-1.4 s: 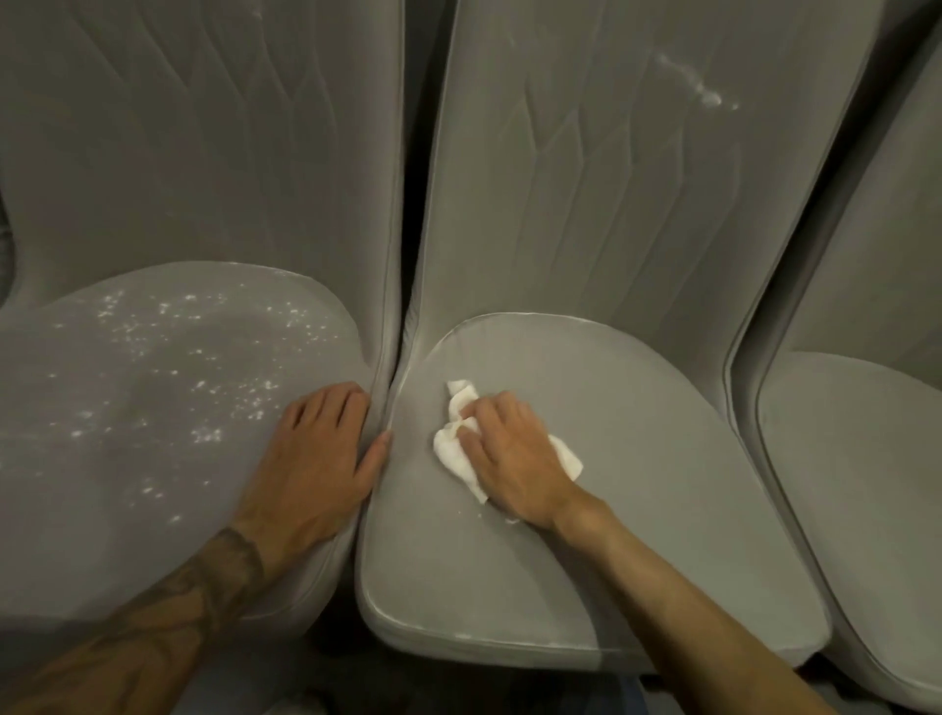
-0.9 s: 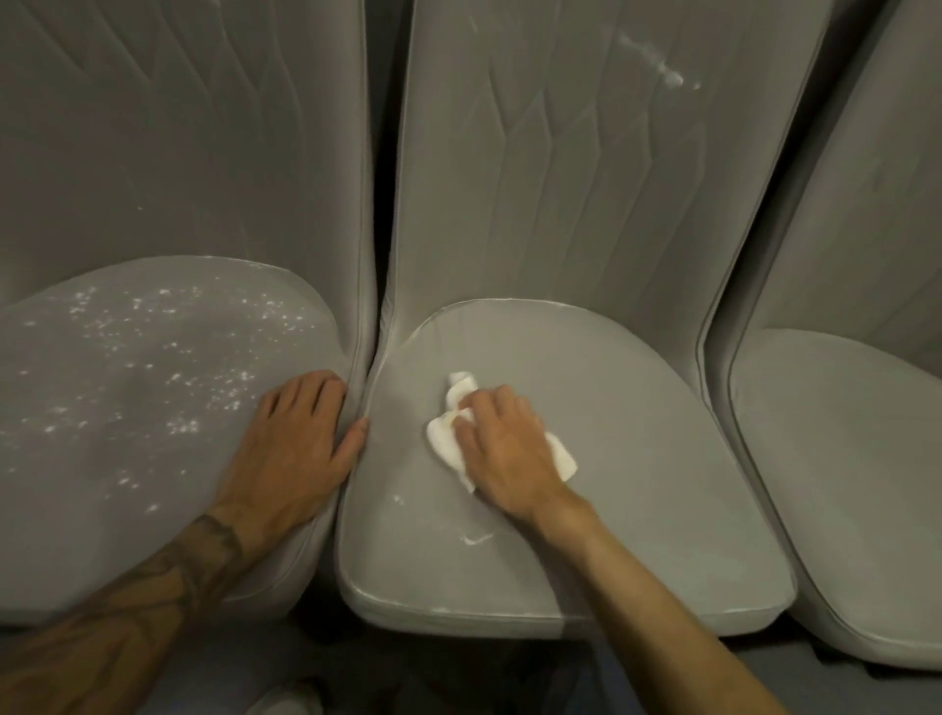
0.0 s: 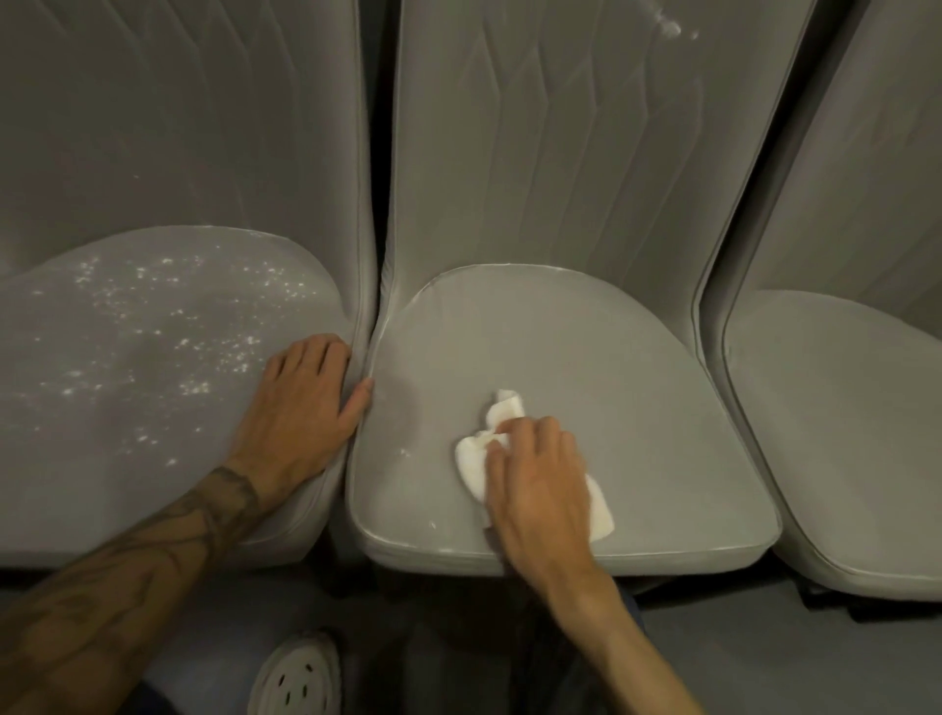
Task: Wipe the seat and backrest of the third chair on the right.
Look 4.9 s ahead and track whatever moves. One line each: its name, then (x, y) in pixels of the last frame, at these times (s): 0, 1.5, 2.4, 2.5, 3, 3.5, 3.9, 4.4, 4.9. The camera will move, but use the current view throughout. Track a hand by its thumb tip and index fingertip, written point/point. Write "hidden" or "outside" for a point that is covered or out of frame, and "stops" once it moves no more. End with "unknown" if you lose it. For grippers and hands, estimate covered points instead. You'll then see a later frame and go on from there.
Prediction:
white cleaning cloth: (512, 464) (402, 364) (387, 379) (388, 430) (377, 500) (389, 446) (546, 323) (568, 305) (585, 290)
left hand: (361, 383)/(339, 373) (327, 385)/(337, 369) (327, 401)/(340, 368) (336, 406)/(338, 370) (320, 392)/(328, 365) (335, 386)/(335, 381) (404, 327)/(397, 321) (410, 318)/(403, 310) (411, 319)/(398, 303)
right hand: (503, 447)/(507, 444) (386, 346)/(402, 339) (363, 366)/(376, 363) (358, 423)/(368, 423) (345, 485)/(354, 491) (360, 430)/(369, 432) (539, 300)/(554, 304) (558, 296)/(569, 287) (575, 287)/(588, 271)

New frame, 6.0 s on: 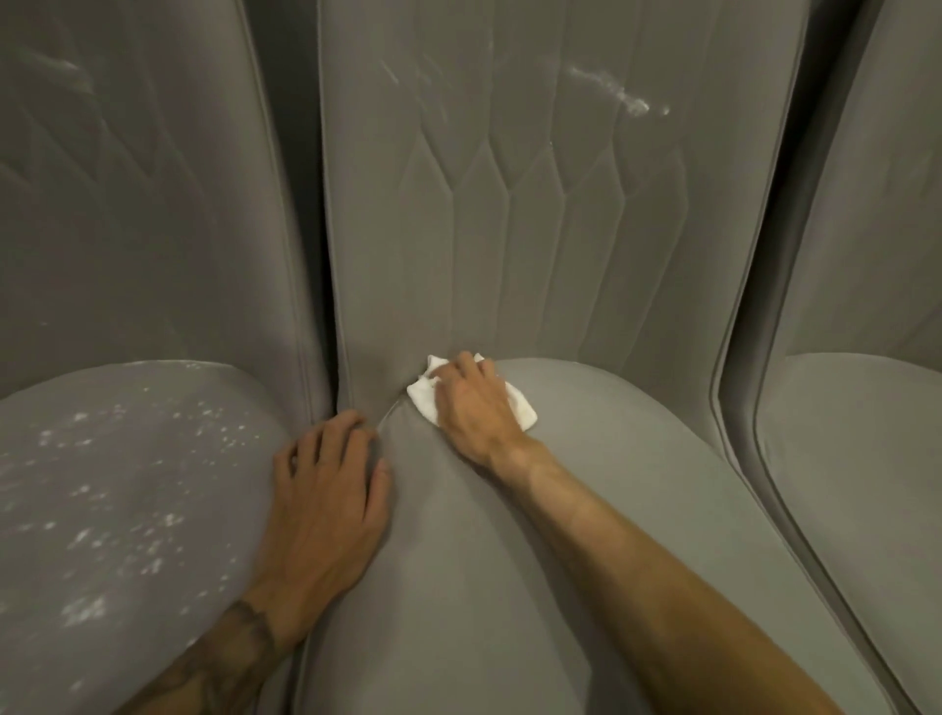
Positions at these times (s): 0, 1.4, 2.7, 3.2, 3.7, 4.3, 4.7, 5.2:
white cleaning cloth: (462, 394) (419, 433) (446, 402) (494, 388) (587, 393) (563, 242) (621, 151) (643, 58)
left hand: (376, 466)/(364, 446) (359, 473)/(363, 458) (372, 461)/(358, 436) (374, 464)/(361, 438) (378, 464)/(363, 436) (386, 223)/(334, 149) (378, 135)/(317, 55) (376, 143)/(316, 59)
right hand: (447, 382)/(439, 373) (385, 424)/(378, 417) (429, 382)/(428, 375) (494, 374)/(492, 360) (582, 375)/(585, 362) (546, 210)/(549, 201) (596, 141)/(601, 116) (601, 47)/(626, 35)

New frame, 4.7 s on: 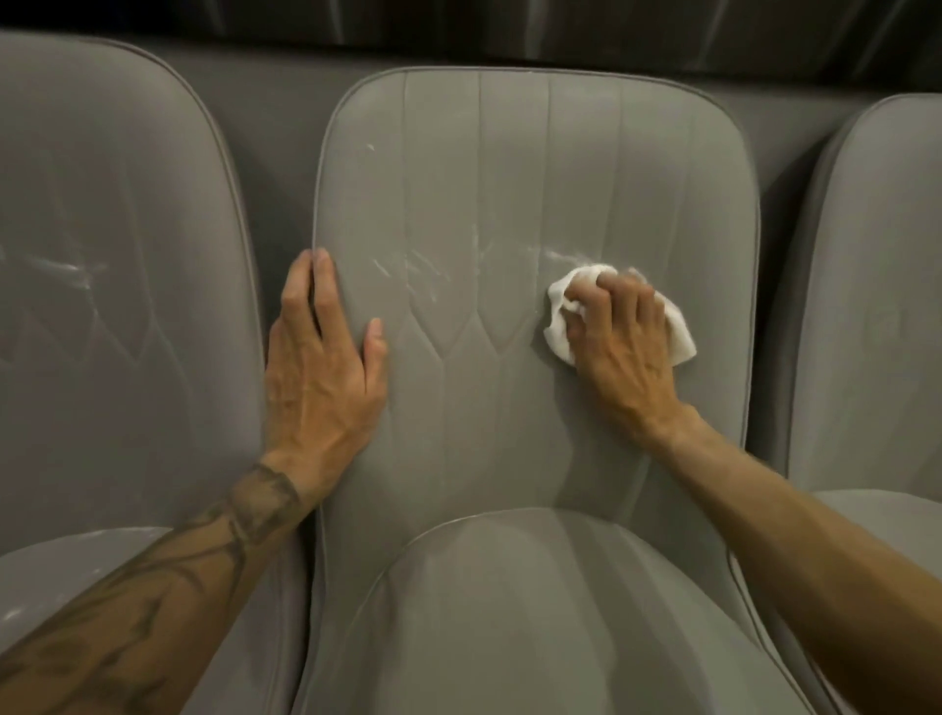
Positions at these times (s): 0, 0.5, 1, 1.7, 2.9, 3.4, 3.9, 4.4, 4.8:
white cleaning cloth: (603, 317) (616, 243) (629, 164) (614, 227) (589, 302) (579, 369) (562, 440) (568, 432) (532, 331)
right hand: (578, 308)/(582, 287) (576, 235)/(598, 224) (605, 137)/(621, 109) (577, 214)/(594, 203) (571, 291)/(585, 282) (557, 358)/(568, 343) (533, 441)/(537, 424) (536, 434)/(539, 419) (509, 325)/(520, 315)

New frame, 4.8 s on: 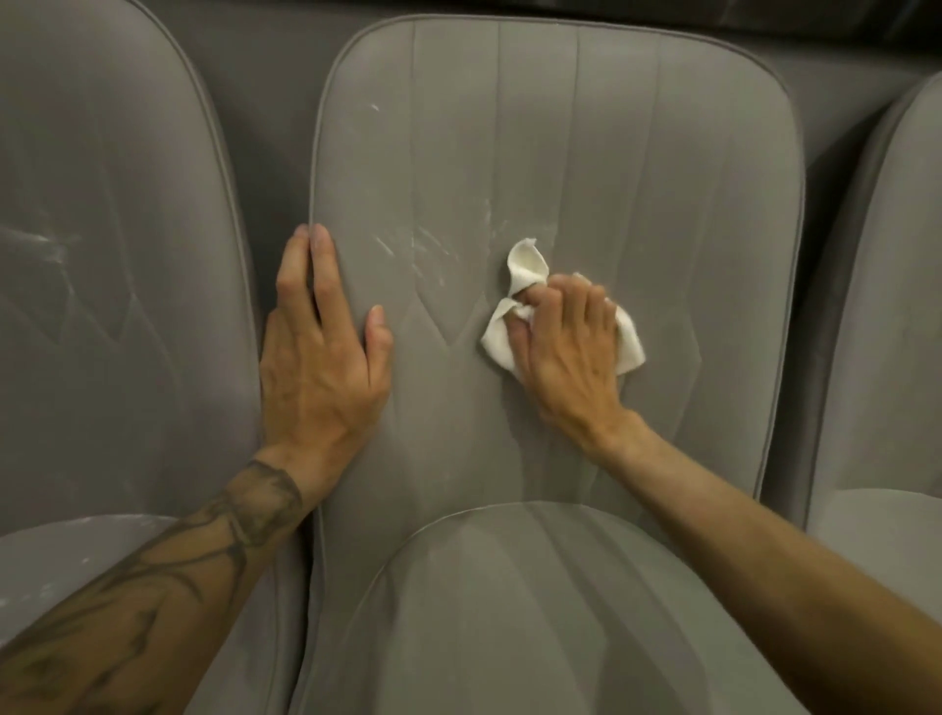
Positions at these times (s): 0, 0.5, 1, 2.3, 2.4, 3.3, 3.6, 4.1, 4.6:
white cleaning cloth: (548, 320) (511, 239) (488, 149) (367, 156) (360, 286) (364, 391) (371, 329) (396, 233) (392, 568)
left hand: (365, 303)/(304, 230) (365, 303)/(306, 232) (367, 303)/(306, 233) (290, 300)/(275, 250) (287, 302)/(279, 257) (303, 299)/(297, 288) stops
right hand: (523, 313)/(535, 302) (467, 237)/(477, 216) (450, 124)/(473, 117) (327, 143)/(351, 129) (319, 280)/(332, 265) (337, 384)/(346, 369) (341, 320)/(354, 305) (373, 205)/(393, 205) (369, 560)/(368, 556)

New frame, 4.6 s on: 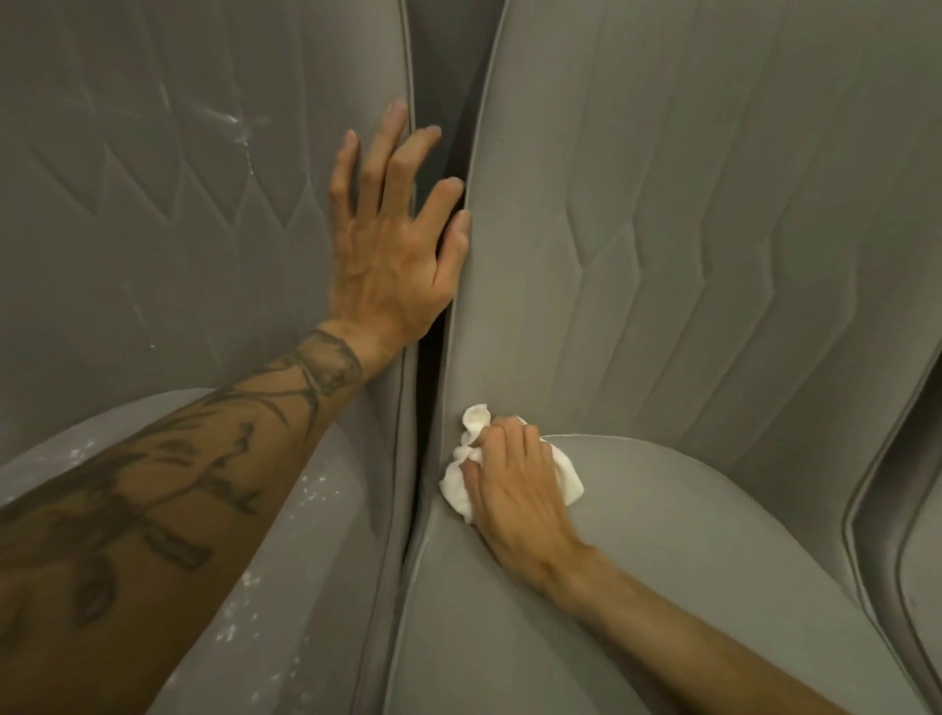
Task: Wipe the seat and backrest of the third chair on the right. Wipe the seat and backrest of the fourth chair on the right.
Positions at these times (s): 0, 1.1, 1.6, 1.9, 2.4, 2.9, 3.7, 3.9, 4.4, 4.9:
white cleaning cloth: (497, 469) (519, 484) (491, 522) (405, 699) (371, 669) (228, 633) (281, 490) (267, 486) (296, 467) (287, 450)
left hand: (457, 207)/(444, 198) (335, 570)/(338, 524) (301, 632)/(307, 610) (291, 618)/(304, 610) (266, 620)/(296, 598) outside/(35, 540) outside outside outside outside
right hand: (477, 458)/(476, 455) (506, 457)/(512, 441) (467, 500)/(475, 488) (353, 696)/(358, 646) (338, 646)/(365, 631) (201, 605)/(250, 594) (274, 455)/(305, 447) (255, 454)/(282, 448) (283, 439)/(312, 434) (278, 421)/(311, 416)

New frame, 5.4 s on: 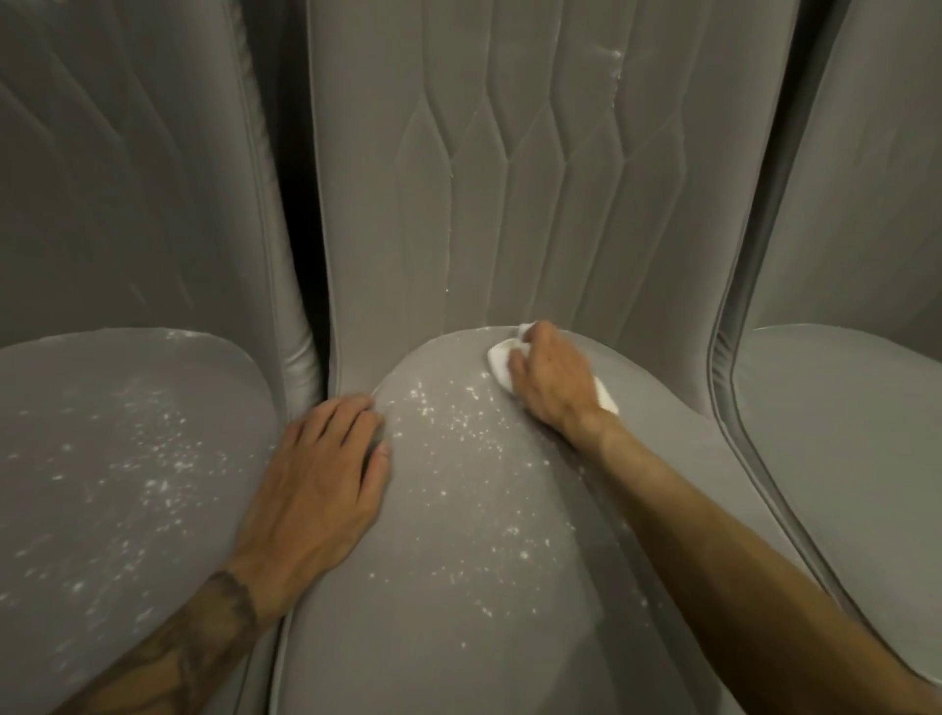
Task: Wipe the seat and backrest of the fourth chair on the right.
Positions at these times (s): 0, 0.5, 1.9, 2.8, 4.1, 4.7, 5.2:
white cleaning cloth: (534, 372) (538, 409) (688, 482) (662, 583) (525, 466) (510, 410) (469, 378)
left hand: (379, 447)/(375, 432) (381, 446)/(378, 433) (389, 445)/(381, 430) (390, 444)/(382, 432) (384, 441)/(379, 434) (350, 469)/(344, 442) (349, 463)/(346, 433)
right hand: (517, 348)/(526, 342) (515, 393)/(523, 386) (676, 451)/(685, 447) (646, 535)/(653, 537) (509, 443)/(517, 435) (492, 389)/(505, 386) (458, 358)/(469, 354)

